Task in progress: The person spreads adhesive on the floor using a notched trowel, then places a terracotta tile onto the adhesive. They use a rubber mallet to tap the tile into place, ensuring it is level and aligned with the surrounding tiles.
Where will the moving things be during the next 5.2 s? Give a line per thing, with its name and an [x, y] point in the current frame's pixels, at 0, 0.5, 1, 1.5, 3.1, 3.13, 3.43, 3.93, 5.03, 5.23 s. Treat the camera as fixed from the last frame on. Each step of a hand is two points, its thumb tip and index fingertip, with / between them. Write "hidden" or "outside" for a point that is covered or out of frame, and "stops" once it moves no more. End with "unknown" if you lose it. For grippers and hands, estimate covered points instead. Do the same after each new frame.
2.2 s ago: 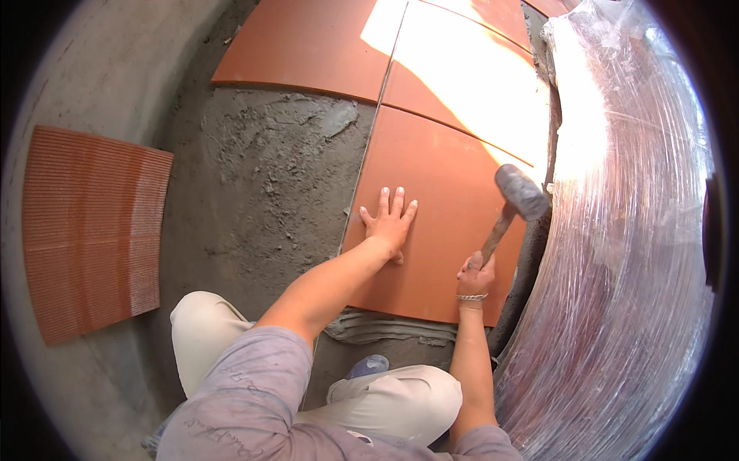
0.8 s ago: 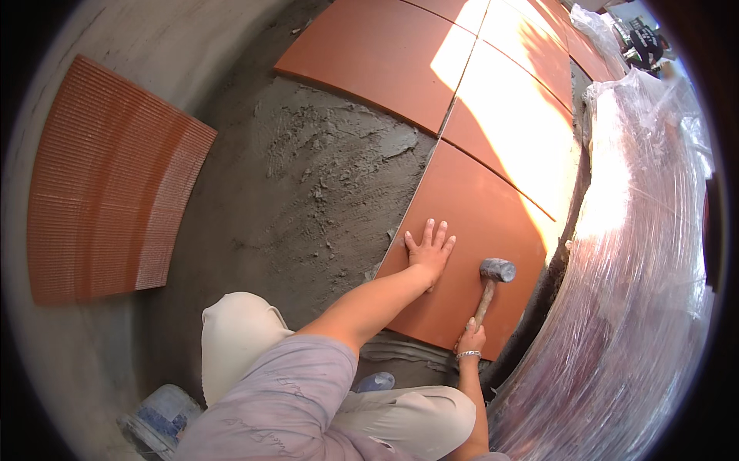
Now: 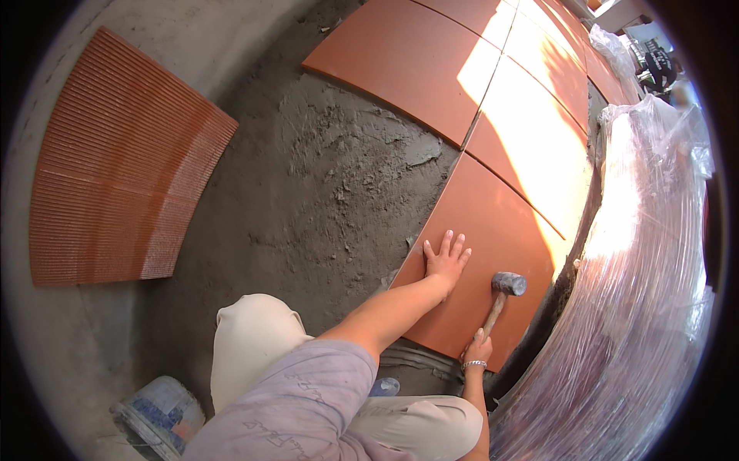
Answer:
rubber mallet with wooden handle: [502, 296] [500, 297] [578, 229] [535, 189] [521, 175] [523, 175] [516, 171] [518, 162] [559, 249] [555, 299]
right hand: [481, 328]/[476, 339] [475, 332]/[477, 337] [554, 257]/[565, 251] [523, 214]/[534, 205] [512, 206]/[523, 195] [517, 205]/[527, 195] [507, 201]/[522, 190] [511, 194]/[521, 181] [529, 298]/[527, 296] [519, 310]/[508, 315]

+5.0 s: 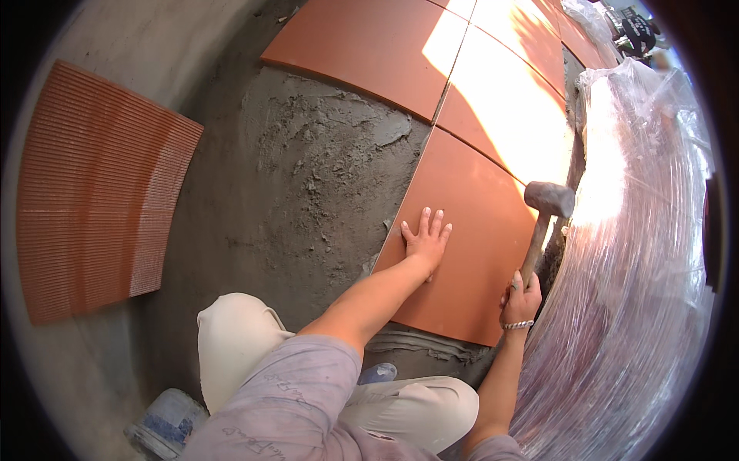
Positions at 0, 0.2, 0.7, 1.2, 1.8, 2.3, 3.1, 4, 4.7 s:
rubber mallet with wooden handle: [544, 219] [545, 270] [508, 245] [497, 246] [500, 290] [479, 301] [473, 306] [481, 312] [513, 322]
right hand: [517, 271]/[515, 269] [508, 283]/[497, 289] [487, 276]/[479, 288] [485, 276]/[481, 290] [489, 315]/[480, 325] [471, 330]/[460, 339] [456, 336]/[446, 347] [455, 348]/[447, 355] [484, 334]/[476, 334]

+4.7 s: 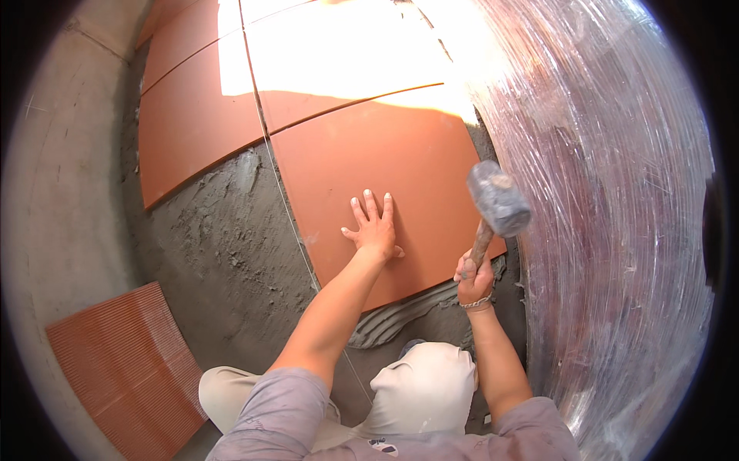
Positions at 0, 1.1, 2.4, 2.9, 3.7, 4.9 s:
rubber mallet with wooden handle: [490, 221] [444, 270] [425, 245] [386, 213] [371, 231] [345, 227]
left hand: [400, 257]/[386, 198] [392, 257]/[381, 197] [385, 300]/[375, 279] [389, 302]/[380, 278] stops
right hand: [465, 259]/[463, 261] [445, 309]/[452, 312] [417, 283]/[426, 281] [399, 261]/[408, 263] [388, 267]/[400, 267] [369, 260]/[384, 259]

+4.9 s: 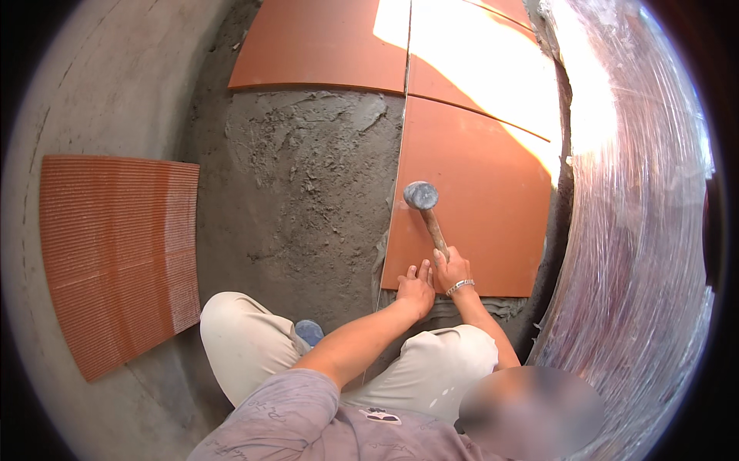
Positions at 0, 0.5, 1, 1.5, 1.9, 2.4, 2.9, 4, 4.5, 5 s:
rubber mallet with wooden handle: [426, 210] [427, 226] [459, 229] [498, 261] [493, 268] [502, 269] [502, 268] [488, 273] [473, 279] [465, 281]
right hand: [434, 249]/[443, 253] [437, 263]/[445, 266] [462, 274]/[467, 283] [485, 306]/[479, 316] [491, 304]/[491, 316] [497, 311]/[509, 288] [499, 310]/[512, 286] [486, 327]/[499, 302] [480, 331]/[491, 306] [463, 336]/[480, 311]

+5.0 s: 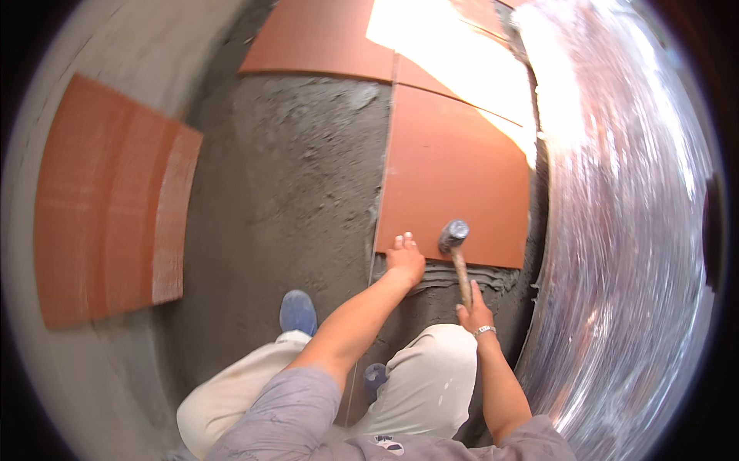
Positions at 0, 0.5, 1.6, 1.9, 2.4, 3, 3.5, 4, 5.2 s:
rubber mallet with wooden handle: [456, 250] [518, 205] [477, 246] [472, 251] [481, 248] [523, 177] [456, 131] [453, 100] [424, 128]
left hand: [413, 266]/[409, 240] [432, 247]/[438, 195] stops
right hand: [460, 307]/[474, 281] [501, 265]/[493, 262] [464, 289]/[466, 293] [460, 291]/[462, 295] [466, 286]/[467, 294] [496, 220]/[490, 224] [461, 159]/[462, 174] [446, 145]/[447, 159] [431, 160]/[436, 173]

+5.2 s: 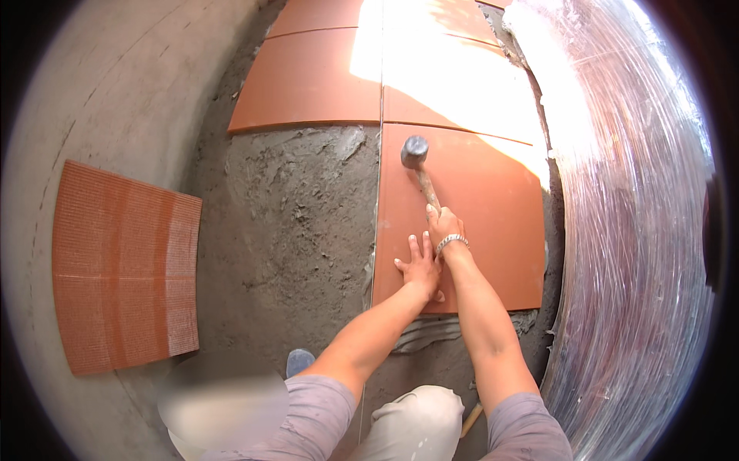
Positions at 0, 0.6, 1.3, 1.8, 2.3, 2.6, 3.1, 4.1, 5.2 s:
rubber mallet with wooden handle: [419, 168] [423, 171] [429, 181] [432, 185] [439, 192] [436, 200] [436, 203] [478, 224] [472, 219]
left hand: [438, 301]/[439, 248] [435, 294]/[436, 241] [398, 264]/[403, 209] [396, 266]/[401, 209] [397, 266]/[401, 209] [397, 266]/[402, 209] [397, 266]/[401, 209] [188, 366]/[175, 347] outside
right hand: [430, 204]/[438, 216] [437, 209]/[443, 222] [437, 222]/[443, 234] [438, 229]/[446, 239] [444, 237]/[450, 248] [445, 242]/[451, 253] [443, 248]/[451, 257] [499, 258]/[496, 245] [478, 218]/[485, 230]

